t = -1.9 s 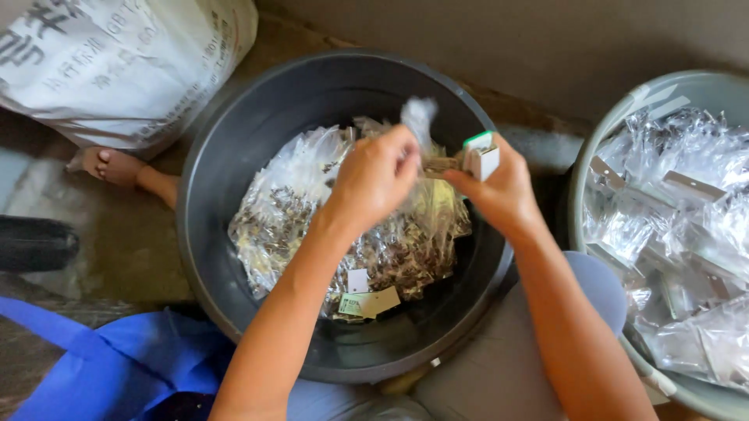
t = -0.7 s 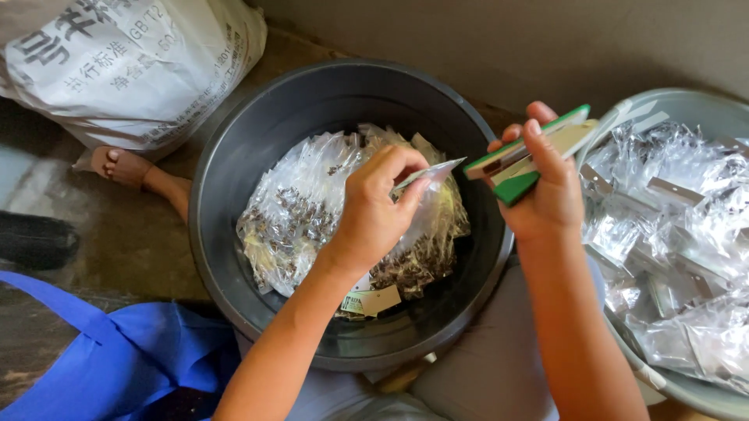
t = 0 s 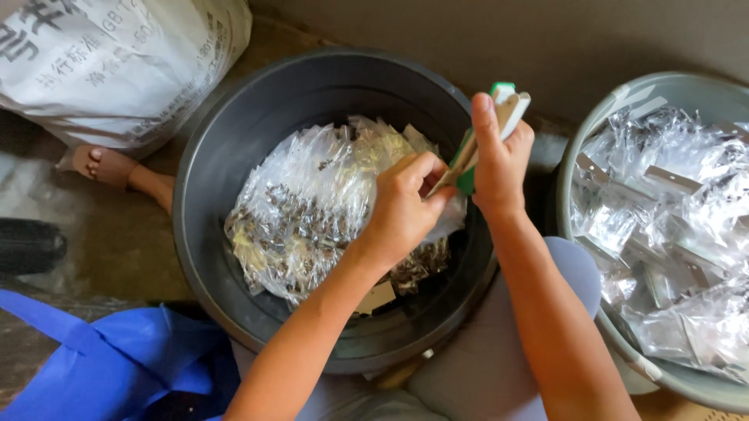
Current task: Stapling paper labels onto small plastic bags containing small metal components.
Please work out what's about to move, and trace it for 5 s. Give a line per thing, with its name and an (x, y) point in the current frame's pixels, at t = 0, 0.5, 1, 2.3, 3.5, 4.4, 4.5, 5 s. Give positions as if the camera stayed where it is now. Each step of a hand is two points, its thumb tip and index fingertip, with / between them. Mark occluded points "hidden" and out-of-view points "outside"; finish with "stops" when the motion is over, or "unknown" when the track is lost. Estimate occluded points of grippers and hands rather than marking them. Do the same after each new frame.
green and white stapler: (486, 134) (599, 114) (601, 116) (512, 152) (482, 136) (610, 131) (618, 136) (556, 151)
paper label with small plastic bags: (442, 192) (517, 115) (524, 122) (429, 165) (437, 200) (531, 113) (539, 114) (481, 146)
left hand: (460, 192)/(447, 182) (473, 84)/(481, 82) (399, 168)/(395, 171) (404, 165)/(394, 146) (448, 198)/(437, 185) (451, 145)/(436, 164) (451, 189)/(432, 191) (385, 154)/(385, 152)
right hand: (485, 99)/(482, 131) (554, 112)/(582, 96) (558, 118)/(574, 107) (455, 157)/(485, 155) (475, 109)/(472, 139) (570, 123)/(602, 114) (584, 124)/(612, 119) (518, 158)/(532, 142)

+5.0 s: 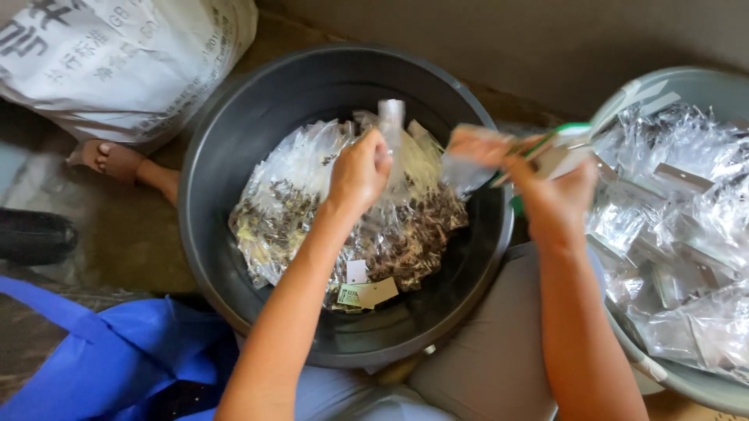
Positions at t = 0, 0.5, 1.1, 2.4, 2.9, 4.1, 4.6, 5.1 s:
green and white stapler: (550, 157) (490, 152) (507, 175) (468, 147) (516, 164) (480, 208) (506, 181) (572, 206)
paper label with small plastic bags: (475, 152) (417, 163) (431, 193) (430, 209) (420, 198) (426, 187) (454, 228) (669, 109)
left hand: (382, 159)/(382, 157) (439, 241)/(420, 217) (442, 221)/(447, 186) (437, 198)/(422, 192) (408, 182)/(381, 173) (449, 230)/(387, 95) (480, 260)/(472, 242) (382, 276)/(388, 258)
right hand: (512, 163)/(526, 148) (447, 162)/(465, 155) (450, 181)/(482, 173) (464, 115)/(464, 146) (475, 164)/(491, 163) (461, 205)/(464, 199) (481, 210)/(498, 188) outside

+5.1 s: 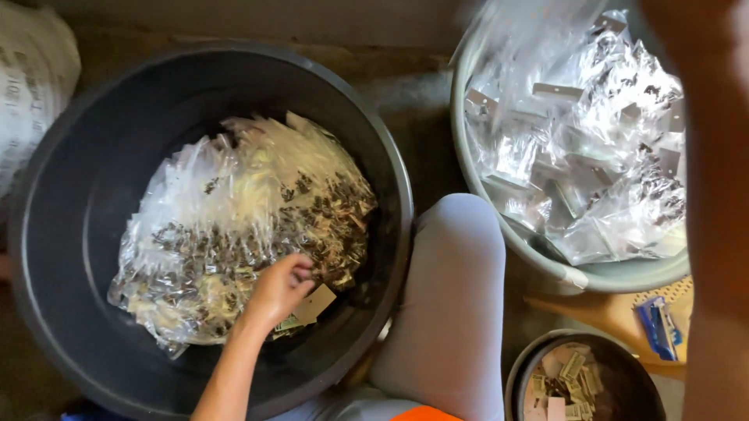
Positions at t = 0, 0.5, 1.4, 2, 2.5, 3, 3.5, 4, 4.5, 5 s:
green and white stapler: (463, 158) (509, 150) (316, 153) (421, 89) (409, 97) (392, 108) (321, 139) (311, 151) (347, 135) (318, 119)
paper label with small plastic bags: hidden (282, 287) (258, 132) (362, 64) (346, 80) (335, 100) (287, 166) (193, 194) (221, 213) (282, 207)
left hand: (308, 288)/(310, 265) (266, 280)/(268, 260) (269, 185)/(253, 167) (261, 116)/(264, 132) (308, 143)/(292, 147) (254, 140)/(261, 135) (245, 140)/(254, 142) (186, 220)/(125, 177) (230, 215)/(195, 205) (292, 200)/(267, 197)
right hand: outside (510, 161)/(519, 149) (270, 192)/(276, 148) (396, 91)/(414, 77) (381, 102)/(396, 79) (364, 115)/(375, 101) (303, 173)/(310, 151) (274, 191)/(281, 154) (350, 115)/(337, 90) (299, 80)/(310, 108)

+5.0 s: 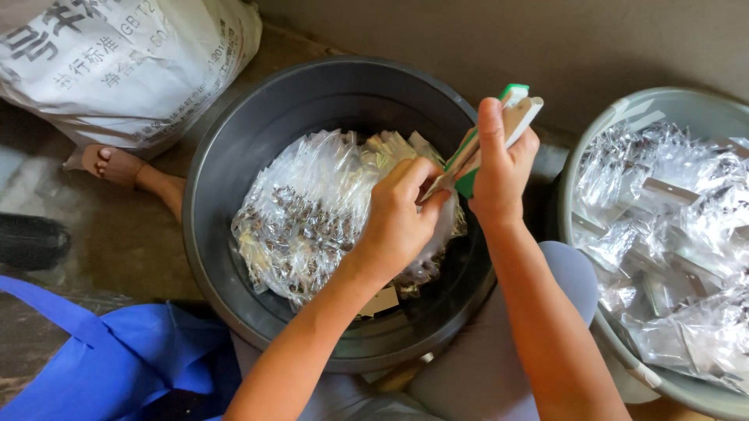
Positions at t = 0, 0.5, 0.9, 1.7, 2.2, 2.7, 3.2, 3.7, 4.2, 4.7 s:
green and white stapler: (494, 138) (572, 125) (593, 131) (501, 148) (544, 161) (563, 150) (503, 134) (570, 119) (588, 131) (528, 155)
paper label with small plastic bags: (438, 196) (501, 120) (523, 121) (445, 142) (463, 179) (440, 176) (453, 195) (473, 143) (514, 121) (460, 157)
left hand: (450, 193)/(441, 182) (494, 118)/(488, 112) (419, 172)/(415, 174) (417, 166)/(415, 165) (431, 181)/(461, 172) (440, 174)/(431, 164) (456, 184)/(444, 176) (467, 132)/(472, 112) (392, 167)/(374, 181) (366, 166)/(365, 166)
right hand: (498, 104)/(488, 128) (531, 128)/(556, 110) (561, 126)/(585, 118) (459, 158)/(482, 147) (493, 179)/(511, 154) (555, 108)/(549, 114) (505, 107)/(499, 130) (542, 110)/(544, 107) (557, 129)/(574, 118) (494, 167)/(503, 152)

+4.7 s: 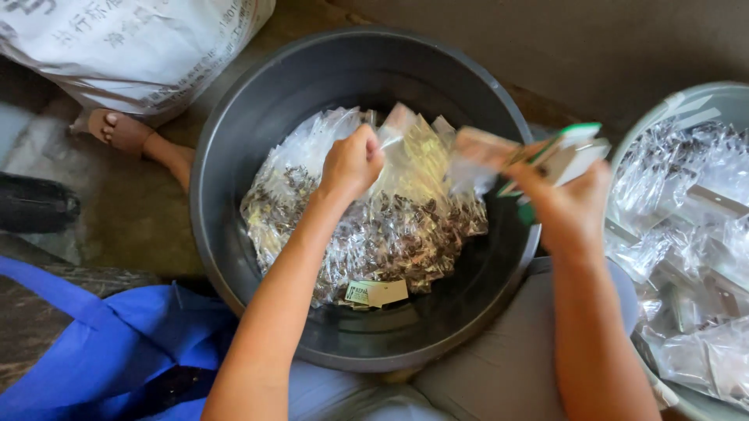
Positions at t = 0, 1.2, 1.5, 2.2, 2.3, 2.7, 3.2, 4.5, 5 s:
green and white stapler: (559, 161) (559, 200) (590, 179) (503, 143) (503, 142) (534, 187) (521, 180) (481, 210) (729, 160)
paper label with small plastic bags: (480, 157) (465, 216) (452, 200) (455, 208) (455, 207) (443, 197) (447, 181) (436, 234) (564, 200)
left hand: (373, 155)/(372, 155) (462, 215)/(470, 205) (463, 194)/(464, 175) (465, 209)/(449, 199) (467, 207)/(452, 196) (441, 187)/(417, 162) (470, 231)/(417, 130) (459, 227)/(468, 195) (433, 285)/(437, 261)
right hand: (517, 172)/(531, 155) (493, 212)/(527, 191) (581, 138)/(572, 146) (492, 103)/(495, 140) (492, 102)/(495, 141) (482, 201)/(507, 185) (475, 191)/(498, 179) (470, 224)/(487, 207) (681, 172)/(699, 165)

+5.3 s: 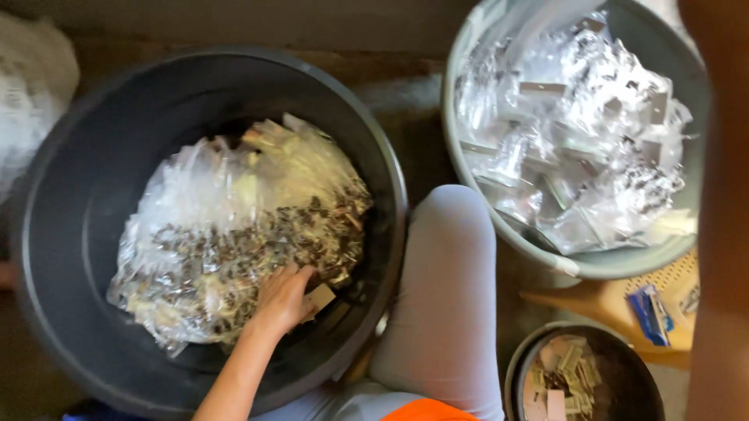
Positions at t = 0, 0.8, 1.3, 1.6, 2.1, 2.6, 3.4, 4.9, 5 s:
green and white stapler: (527, 104) (554, 190) (348, 160) (355, 123) (368, 95) (327, 127) (292, 165) (380, 95) (381, 97)
paper label with small plastic bag: hidden (304, 254) (273, 191) (283, 148) (309, 124) (264, 158) (216, 230) (378, 268) (375, 271)
black plastic basin: (213, 234) (213, 234) (213, 234) (213, 234) (213, 234) (213, 234) (213, 234) (249, 222) (252, 221)
left hand: (309, 307)/(310, 273) (292, 258)/(290, 254) (249, 193)/(265, 176) (192, 142)/(200, 137) (200, 191)/(200, 190) (179, 163)/(152, 156) (202, 245)/(189, 244) (388, 342)/(382, 283) (380, 348)/(378, 288)

